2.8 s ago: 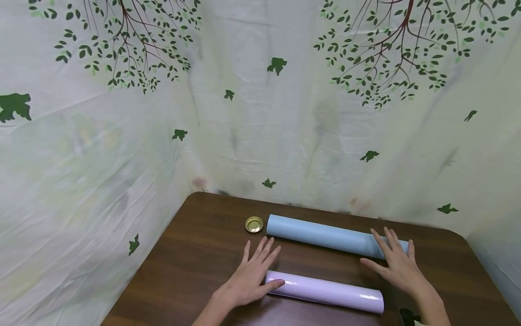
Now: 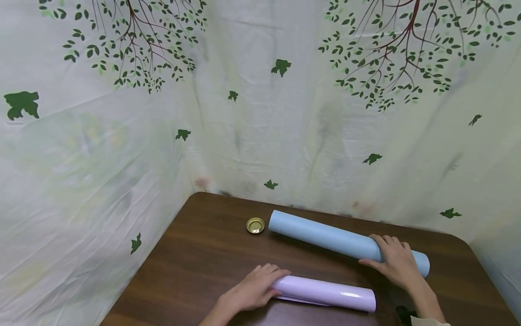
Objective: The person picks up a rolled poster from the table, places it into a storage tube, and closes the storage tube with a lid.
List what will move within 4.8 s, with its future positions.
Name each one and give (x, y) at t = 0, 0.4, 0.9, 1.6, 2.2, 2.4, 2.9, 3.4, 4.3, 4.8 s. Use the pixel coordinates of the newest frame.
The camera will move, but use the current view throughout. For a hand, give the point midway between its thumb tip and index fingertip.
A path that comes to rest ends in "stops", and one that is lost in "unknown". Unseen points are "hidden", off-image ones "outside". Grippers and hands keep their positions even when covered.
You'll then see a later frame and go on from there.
rolled lavender poster: (317, 292) (299, 273) (277, 249) (253, 231) (241, 225) (241, 222) (247, 228) (247, 233) (243, 236) (241, 242)
light blue storage tube: (346, 243) (358, 239) (376, 241) (393, 244) (399, 244) (397, 245) (393, 246) (387, 249) (388, 253) (388, 259)
left hand: (278, 282) (263, 267) (242, 249) (220, 235) (209, 230) (208, 229) (214, 233) (217, 236) (207, 239) (201, 240)
right hand: (356, 248) (372, 248) (390, 250) (406, 252) (409, 253) (408, 253) (403, 254) (398, 256) (402, 259) (401, 263)

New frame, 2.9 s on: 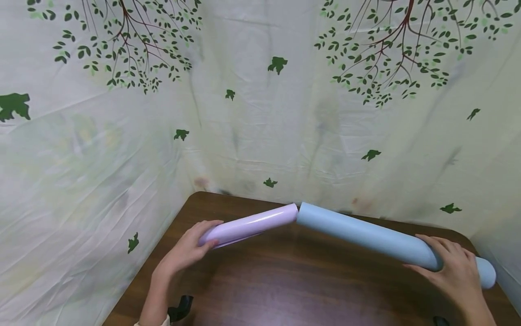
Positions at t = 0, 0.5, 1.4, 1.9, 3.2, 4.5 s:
rolled lavender poster: (246, 227) (245, 232) (241, 235) (240, 242) (244, 247) (252, 250)
light blue storage tube: (392, 243) (386, 246) (388, 250) (387, 256) (385, 257) (383, 259)
left hand: (213, 232) (216, 236) (206, 239) (200, 240) (201, 257) (216, 263)
right hand: (403, 251) (398, 253) (402, 256) (401, 260) (396, 262) (396, 263)

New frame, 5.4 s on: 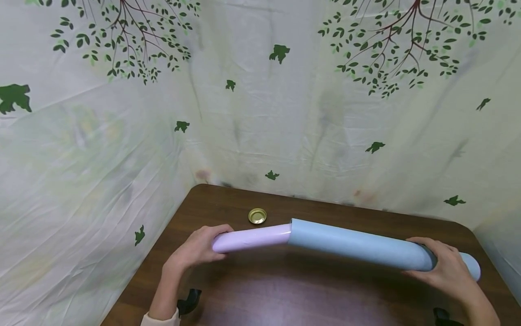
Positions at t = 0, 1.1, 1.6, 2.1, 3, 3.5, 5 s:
rolled lavender poster: (257, 237) (265, 245) (266, 246) (267, 246) (265, 251) (266, 228) (272, 236)
light blue storage tube: (383, 250) (382, 253) (379, 253) (376, 253) (371, 254) (387, 248) (377, 249)
left hand: (222, 246) (241, 246) (245, 246) (255, 245) (264, 246) (232, 218) (256, 230)
right hand: (397, 256) (397, 257) (394, 257) (390, 256) (383, 256) (401, 253) (390, 253)

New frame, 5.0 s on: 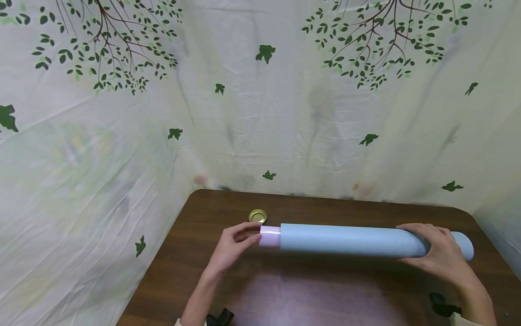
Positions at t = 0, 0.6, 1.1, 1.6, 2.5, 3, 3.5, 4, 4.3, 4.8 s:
round gold lid: (257, 216) (257, 216) (257, 216) (257, 216) (253, 215) (249, 212) (264, 216) (277, 223) stops
left hand: (254, 232) (263, 236) (267, 237) (246, 217) (250, 214) (250, 211) (263, 217) (273, 224) stops

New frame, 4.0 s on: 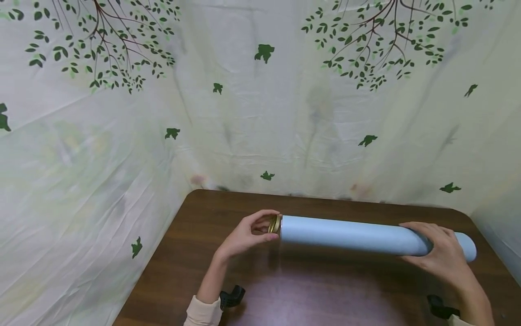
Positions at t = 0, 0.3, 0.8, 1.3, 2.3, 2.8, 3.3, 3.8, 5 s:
light blue storage tube: (378, 238) (376, 239) (373, 241) (371, 244) (370, 247) (369, 243) (367, 244) (367, 243) (360, 244)
right hand: (392, 242) (390, 243) (387, 246) (383, 251) (379, 252) (377, 249) (375, 250) (376, 249) (366, 250)

